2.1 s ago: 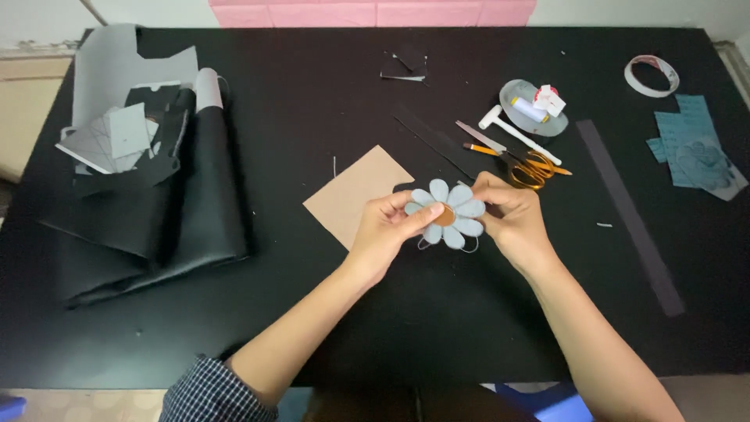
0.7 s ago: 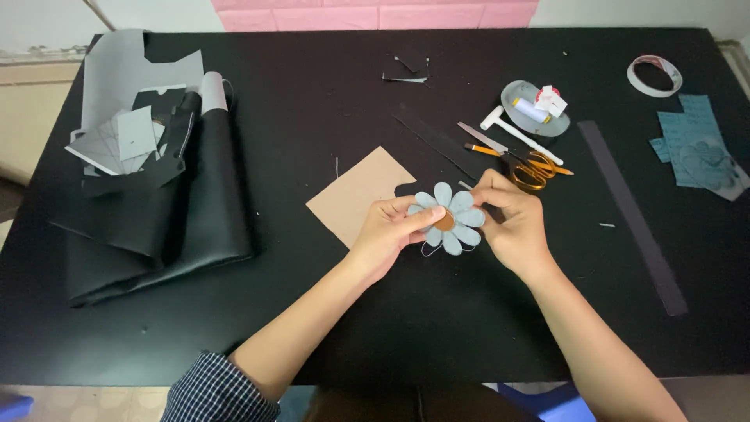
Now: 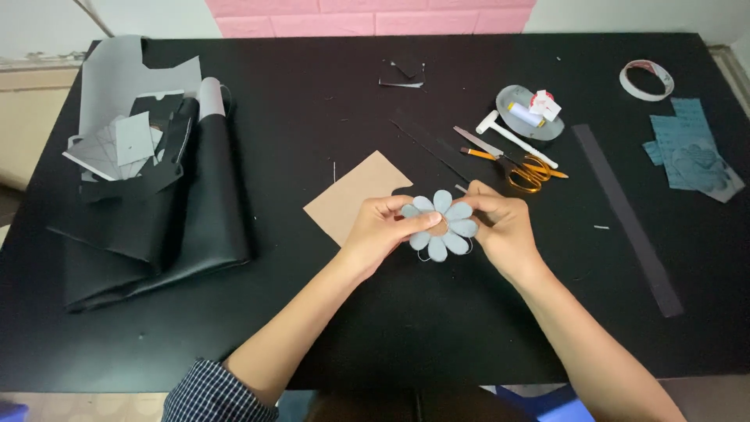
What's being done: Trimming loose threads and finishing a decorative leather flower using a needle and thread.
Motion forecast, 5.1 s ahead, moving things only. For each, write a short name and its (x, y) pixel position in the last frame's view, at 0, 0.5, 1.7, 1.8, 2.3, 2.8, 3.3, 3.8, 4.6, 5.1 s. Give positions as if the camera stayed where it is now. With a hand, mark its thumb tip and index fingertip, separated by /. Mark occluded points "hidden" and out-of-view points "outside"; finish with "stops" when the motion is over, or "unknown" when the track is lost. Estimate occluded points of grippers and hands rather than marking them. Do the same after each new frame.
light blue leather flower with orange center: (439, 225) (442, 223) (442, 234) (440, 231) (436, 226) (439, 233) (440, 218) (444, 227) (430, 204) (409, 192)
needle with white thread: (464, 243) (461, 233) (460, 233) (459, 232) (454, 228) (455, 232) (452, 231) (454, 232) (438, 210) (437, 204)
left hand: (440, 218)/(438, 209) (435, 215)/(420, 198) (440, 222)/(442, 198) (436, 218)/(437, 194) (436, 217)/(429, 185) (441, 223)/(434, 195) (436, 211)/(424, 186) (442, 221)/(427, 193) (439, 209)/(440, 205) (408, 187)/(403, 193)
right hand: (459, 219)/(447, 217) (452, 217)/(441, 217) (453, 214)/(446, 222) (454, 212)/(449, 221) (453, 218)/(449, 202) (451, 222)/(444, 208) (453, 207)/(445, 207) (451, 208)/(448, 222) (437, 214)/(432, 231) (451, 200)/(447, 196)

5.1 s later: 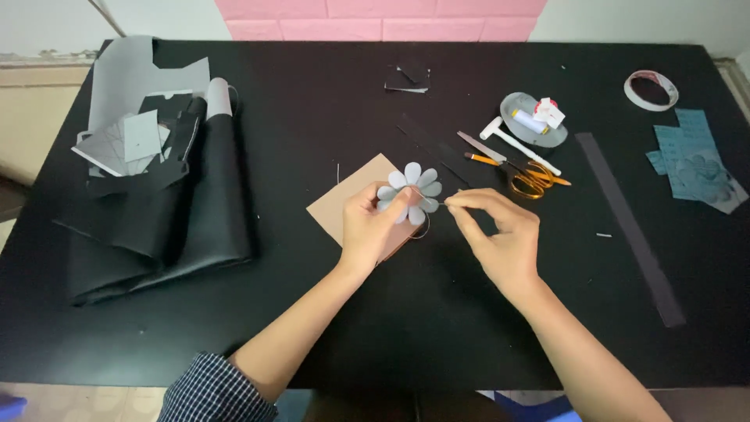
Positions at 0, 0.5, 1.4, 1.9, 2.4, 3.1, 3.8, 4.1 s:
light blue leather flower with orange center: (410, 195) (399, 188) (427, 208) (413, 183) (395, 169) (370, 164) (416, 189) (413, 185)
needle with white thread: (438, 207) (455, 188) (433, 225) (435, 221) (429, 228) (424, 231) (472, 211) (455, 195)
left hand: (409, 190)/(404, 196) (401, 188)/(387, 197) (434, 209)/(433, 200) (412, 183)/(401, 185) (397, 171)/(384, 178) (369, 153)/(365, 165) (410, 187)/(407, 186) (411, 190)/(399, 191)
right hand: (452, 204)/(448, 200) (500, 190)/(507, 200) (438, 219)/(434, 213) (439, 219)/(432, 219) (434, 225)/(427, 231) (431, 236)/(424, 241) (495, 180)/(495, 183) (463, 197)/(464, 186)

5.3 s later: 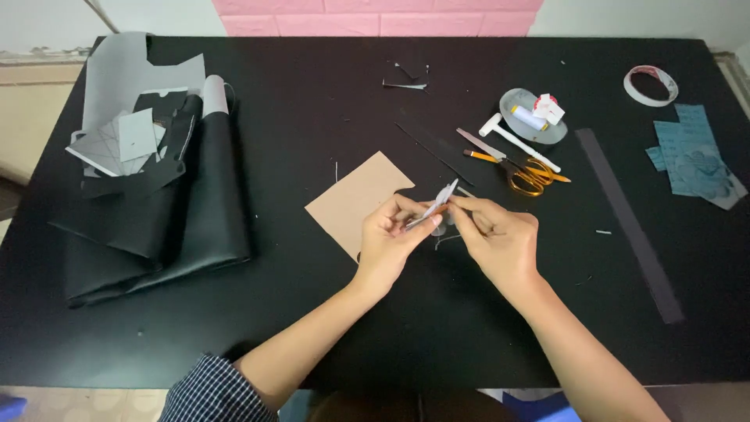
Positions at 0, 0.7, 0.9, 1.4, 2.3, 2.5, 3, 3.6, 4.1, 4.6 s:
light blue leather flower with orange center: (435, 206) (435, 209) (434, 209) (428, 203) (427, 202) (424, 197) (369, 157) (300, 139) (309, 143) (418, 192)
needle with white thread: (449, 217) (454, 255) (452, 258) (446, 255) (445, 253) (444, 256) (440, 216) (422, 183) (440, 168) (444, 206)
left hand: (443, 216)/(431, 211) (442, 214)/(432, 201) (442, 214)/(433, 195) (435, 209)/(428, 195) (432, 202)/(427, 189) (426, 204)/(423, 194) (369, 163)/(359, 156) (303, 140)/(295, 140) (310, 141)/(304, 143) (420, 191)/(409, 181)
right hand: (456, 203)/(452, 199) (461, 206)/(453, 205) (465, 208)/(457, 204) (464, 204)/(454, 199) (462, 210)/(454, 206) (453, 215)/(449, 212) (475, 203)/(464, 170) (531, 170)/(524, 147) (588, 148)/(581, 136) (453, 203)/(449, 197)

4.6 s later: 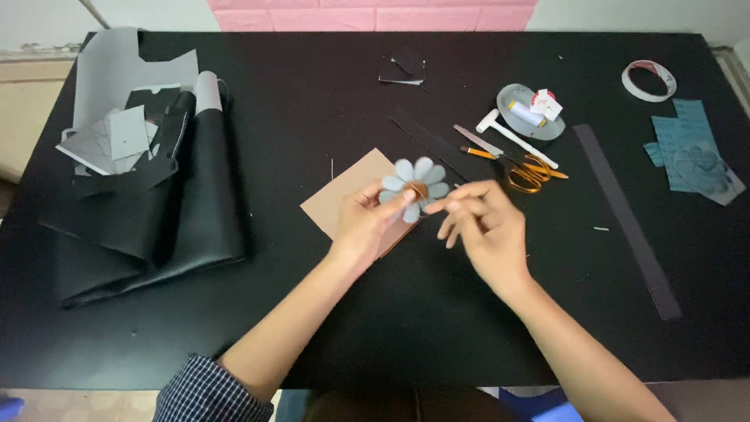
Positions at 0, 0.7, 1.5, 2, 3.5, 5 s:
light blue leather flower with orange center: (415, 190) (431, 204) (433, 204) (428, 206) (427, 201) (428, 214)
needle with white thread: (441, 204) (438, 209) (438, 208) (433, 220) (427, 219) (423, 241)
left hand: (417, 189)/(406, 178) (433, 206)/(429, 195) (434, 206)/(433, 195) (432, 210)/(435, 197) (424, 203)/(419, 192) (430, 205)/(431, 192)
right hand: (449, 201)/(446, 195) (443, 212)/(442, 203) (443, 212)/(441, 207) (442, 212)/(438, 206) (437, 213)/(432, 224) (461, 189)/(447, 176)

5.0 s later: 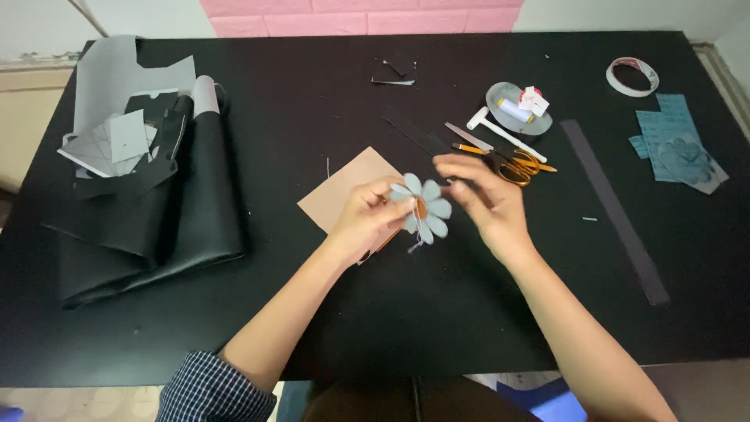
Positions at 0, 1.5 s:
needle with white thread: (417, 234) (475, 200)
right hand: (452, 183)/(438, 170) (517, 154)/(520, 161)

